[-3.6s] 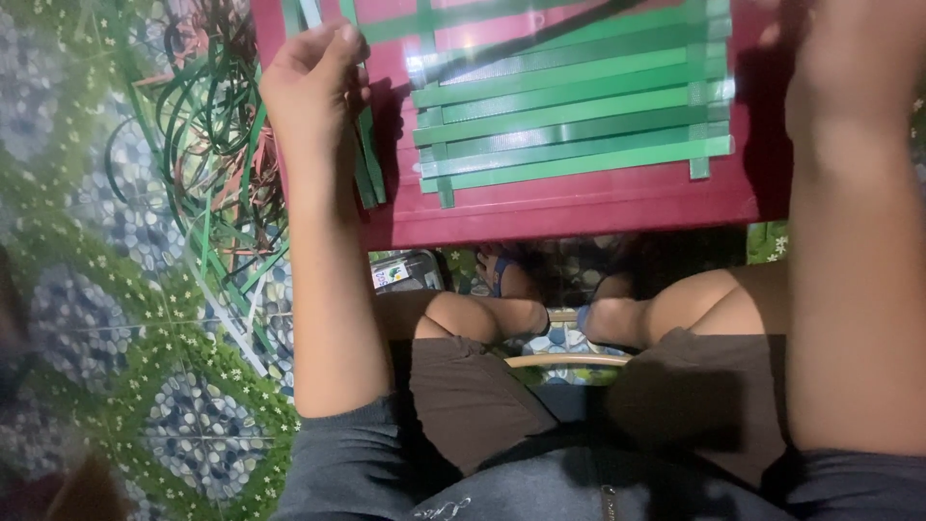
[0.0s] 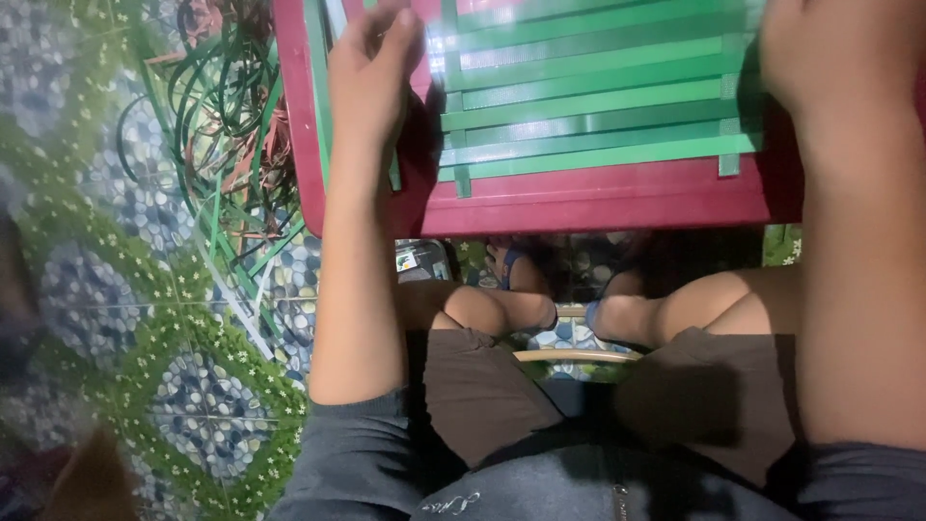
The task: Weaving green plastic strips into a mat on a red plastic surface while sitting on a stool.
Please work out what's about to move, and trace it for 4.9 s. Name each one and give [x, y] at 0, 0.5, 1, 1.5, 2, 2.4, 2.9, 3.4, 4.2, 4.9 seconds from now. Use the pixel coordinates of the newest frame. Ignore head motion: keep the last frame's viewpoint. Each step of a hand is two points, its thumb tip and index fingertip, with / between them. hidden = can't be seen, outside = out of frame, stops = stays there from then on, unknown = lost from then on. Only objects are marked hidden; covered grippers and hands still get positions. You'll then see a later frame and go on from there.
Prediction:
left hand: [411, 20]/[411, 9] [409, 23]/[408, 11] [467, 59]/[462, 28] [578, 106]/[543, 16] [575, 108]/[541, 21] [572, 105]/[541, 24] [566, 102]/[542, 28] stops

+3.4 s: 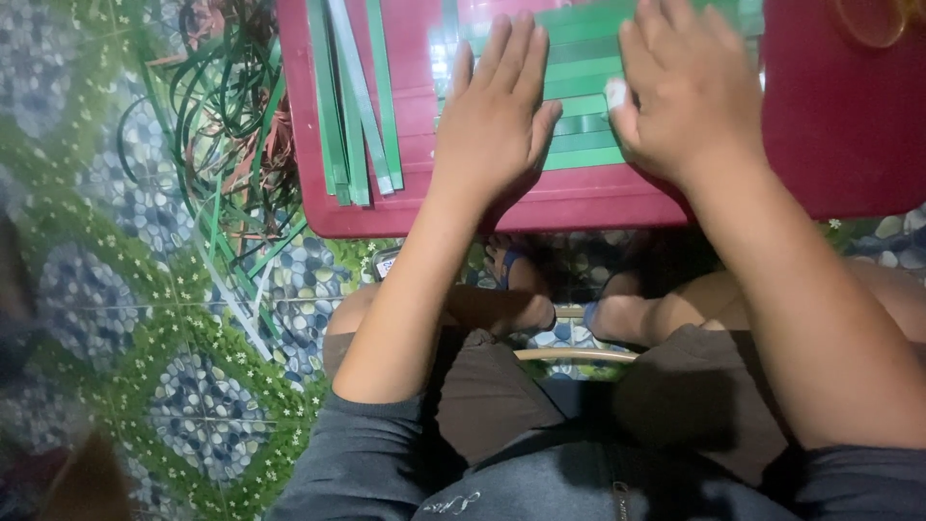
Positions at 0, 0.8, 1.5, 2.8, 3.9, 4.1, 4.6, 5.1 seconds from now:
green plastic strip: [380, 65] [380, 65] [380, 65] [380, 65] [363, 58] [573, 43] [728, 32] [787, 62]
left hand: [559, 104]/[541, 30] [559, 102]/[541, 30] [559, 101]/[541, 29] [545, 94]/[523, 24] [353, 100]/[367, 103] [422, 59]/[426, 61] [526, 99]/[526, 81] [562, 122]/[560, 103]
right hand: [617, 82]/[629, 33] [623, 85]/[631, 36] [624, 84]/[632, 38] [635, 78]/[646, 38] outside [665, 43]/outside [638, 53]/[629, 63] [597, 114]/[608, 77]

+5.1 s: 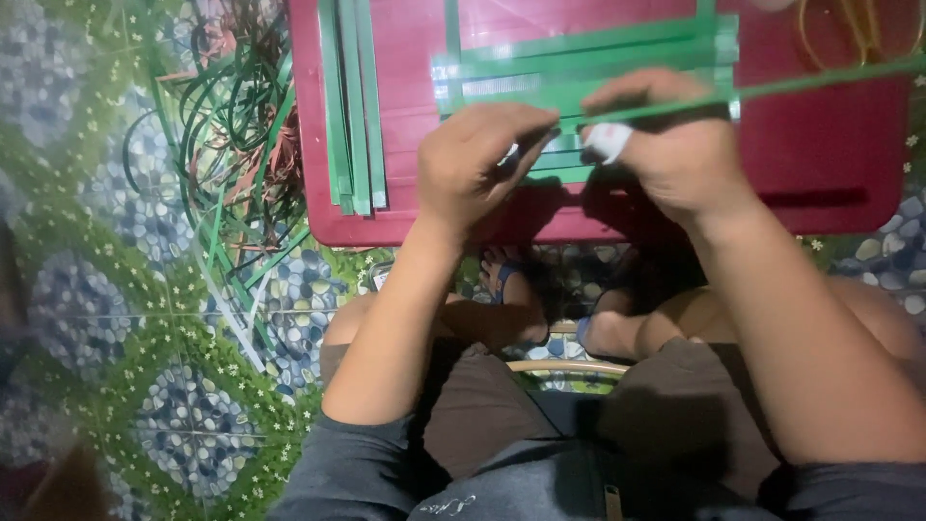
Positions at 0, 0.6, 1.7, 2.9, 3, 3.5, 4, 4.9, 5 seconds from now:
green plastic strip: [752, 91] [709, 77] [600, 99] [573, 124] stops
left hand: [554, 139]/[552, 123] [488, 96]/[490, 92] [485, 108]/[528, 102] [538, 120]/[544, 128] [542, 120]/[540, 133] [554, 118]/[536, 144] [544, 115]/[534, 134] [531, 113]/[543, 120] [537, 119]/[555, 119]
right hand: [586, 133]/[596, 100] [618, 119]/[649, 125] [631, 94]/[633, 92] [596, 115]/[605, 113] [604, 113]/[615, 109] [625, 110]/[637, 120] [625, 107]/[621, 104] [610, 113]/[611, 106] [609, 111]/[614, 109]

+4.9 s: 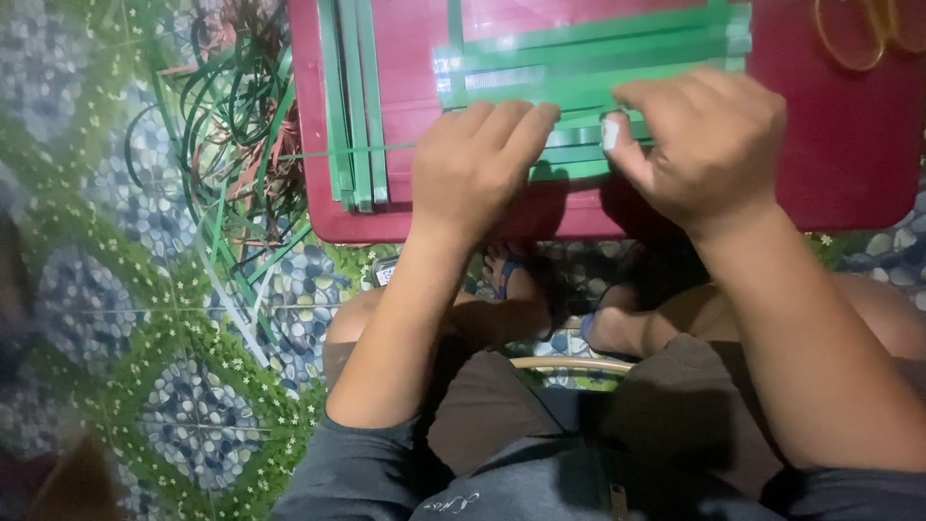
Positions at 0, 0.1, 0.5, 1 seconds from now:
left hand: [536, 106]/[548, 113] [542, 112]/[561, 112] [546, 123]/[565, 123] [564, 116]/[559, 127]
right hand: [618, 105]/[619, 98] [617, 103]/[622, 101] [622, 107]/[643, 136] [624, 108]/[647, 137]

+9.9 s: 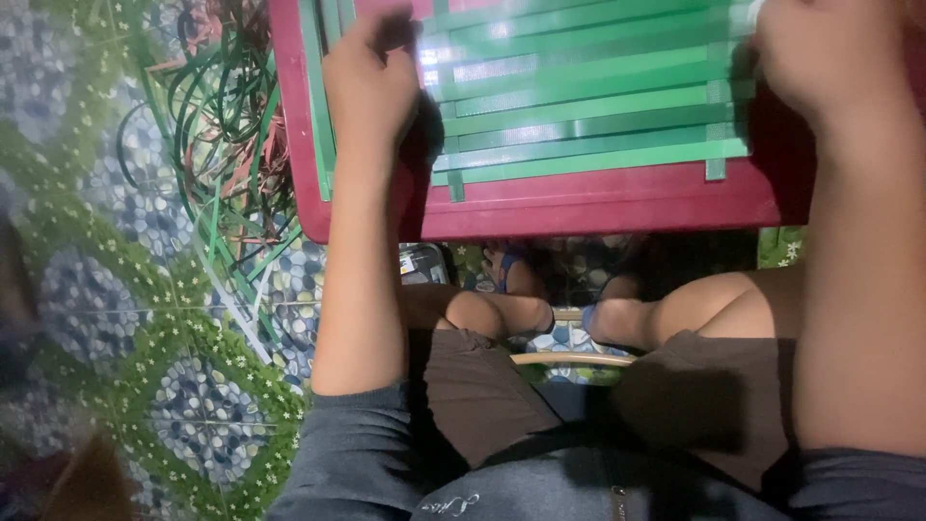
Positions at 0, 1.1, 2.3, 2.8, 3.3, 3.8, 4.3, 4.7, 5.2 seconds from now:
dark green plastic strip: hidden hidden [354, 54] [364, 56] [351, 60] [461, 43] [520, 63] [643, 95] [752, 77]
left hand: [393, 52]/[411, 11] [393, 60]/[412, 12] [361, 108]/[348, 103] [354, 127]/[351, 109] [359, 109]/[362, 101] [498, 98]/[494, 90] [429, 82]/[429, 69] [515, 125]/[510, 109] [544, 136]/[550, 112]
right hand: [863, 43]/[866, 45] [769, 20]/[784, 23] outside unknown

